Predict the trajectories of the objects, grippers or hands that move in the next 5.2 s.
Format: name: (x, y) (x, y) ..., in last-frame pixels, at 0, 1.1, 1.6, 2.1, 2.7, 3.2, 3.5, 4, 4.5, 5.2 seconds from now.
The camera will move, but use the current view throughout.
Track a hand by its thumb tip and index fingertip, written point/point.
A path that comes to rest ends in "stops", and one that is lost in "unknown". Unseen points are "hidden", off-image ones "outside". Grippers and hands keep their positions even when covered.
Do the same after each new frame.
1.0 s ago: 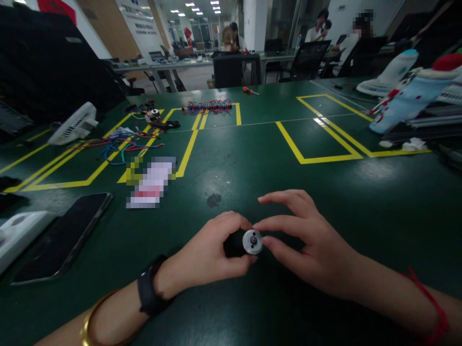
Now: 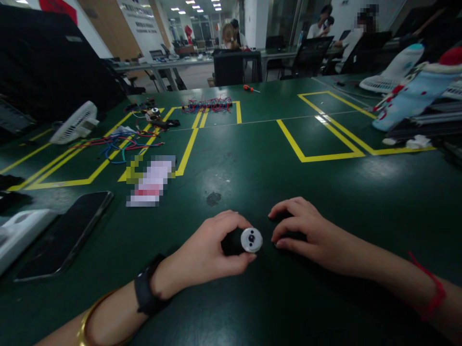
small dark metal gear: (274, 242) (276, 244) (274, 239) (254, 237) (253, 237) (253, 237) (253, 237) (252, 236) (275, 241) (277, 244)
right hand: (279, 246)/(276, 245) (292, 201)/(283, 202) (283, 244)/(275, 241) (264, 240)/(254, 234) (303, 196)/(297, 203) (304, 186)/(298, 193) (285, 206)/(279, 213) (259, 236)/(255, 236) (280, 244)/(276, 245) (299, 192)/(294, 190)

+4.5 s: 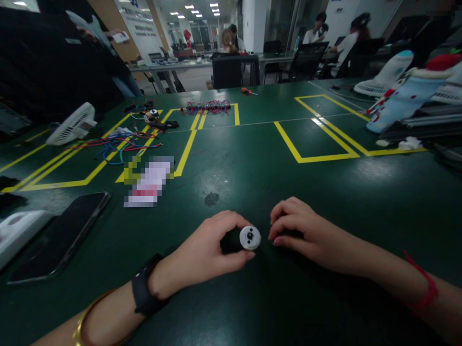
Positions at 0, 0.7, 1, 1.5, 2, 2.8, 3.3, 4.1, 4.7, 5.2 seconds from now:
small dark metal gear: (272, 240) (274, 242) (274, 242) (274, 242) (253, 232) (250, 237) (250, 237) (250, 237) (250, 236) (278, 234)
right hand: (277, 243)/(274, 244) (295, 191)/(290, 190) (291, 193)/(286, 192) (281, 248)/(276, 235) (260, 236)/(252, 228) (276, 214)/(272, 216) (285, 196)/(284, 202) (273, 218)/(272, 221) (255, 238)/(250, 235) (284, 238)/(279, 236)

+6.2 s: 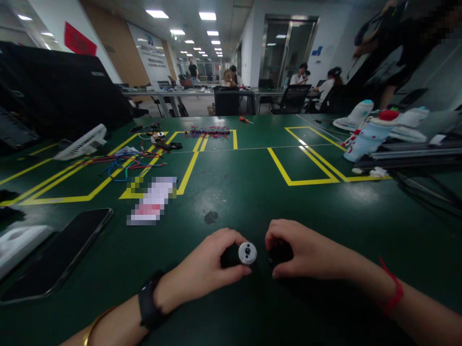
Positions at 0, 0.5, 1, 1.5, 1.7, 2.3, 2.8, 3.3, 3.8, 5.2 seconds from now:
small dark metal gear: (271, 260) (258, 243) (247, 249) (248, 251) (248, 251) (248, 251) (247, 252) (259, 243) (264, 261) (268, 259)
right hand: (279, 281)/(272, 253) (263, 248)/(260, 242) (256, 253)/(245, 246) (265, 264)/(254, 254) (273, 228)/(271, 233) (295, 200)/(285, 214) (252, 259)/(245, 249) (263, 247)/(260, 245) (270, 264)/(265, 264) (279, 268)/(269, 254)

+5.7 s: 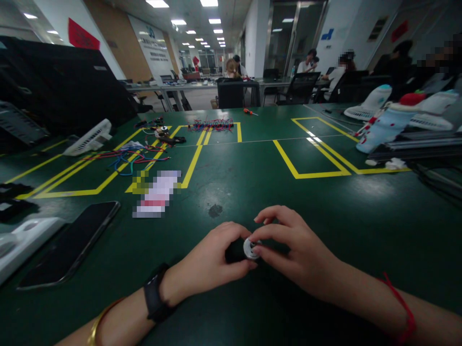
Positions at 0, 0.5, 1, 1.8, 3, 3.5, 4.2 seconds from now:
small dark metal gear: (253, 245) (254, 245) (254, 245) (264, 226) (276, 255) (276, 255) (273, 252)
right hand: (259, 250)/(251, 243) (288, 216)/(287, 225) (283, 216)/(283, 226) (270, 230)/(266, 228) (280, 253)/(276, 242) (280, 260)/(276, 244) (280, 256)/(276, 251)

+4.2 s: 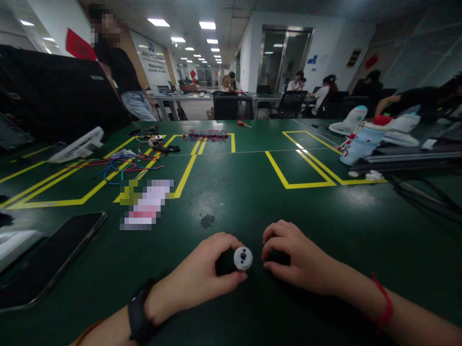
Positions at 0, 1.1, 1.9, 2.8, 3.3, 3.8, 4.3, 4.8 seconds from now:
small dark metal gear: (263, 262) (245, 257) (245, 257) (245, 257) (256, 236) (263, 264) stops
right hand: (271, 267)/(267, 261) (258, 268)/(243, 257) (274, 224)/(270, 223) (261, 241)/(255, 241) (260, 239)/(256, 237) (269, 268)/(262, 268) (283, 211)/(278, 218) (274, 266)/(266, 253)

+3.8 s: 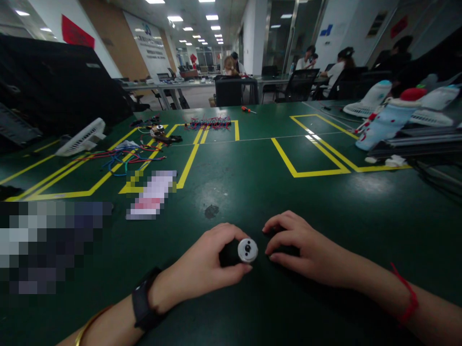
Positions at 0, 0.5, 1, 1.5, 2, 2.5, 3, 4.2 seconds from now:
small dark metal gear: (269, 256) (271, 256) (271, 256) (250, 249) stops
right hand: (276, 260)/(269, 259) (292, 201)/(286, 209) (281, 258)/(273, 244) (255, 255)/(250, 248) (280, 216)/(277, 226) (284, 207)/(281, 216) (266, 236)/(258, 231) (283, 227)/(277, 226)

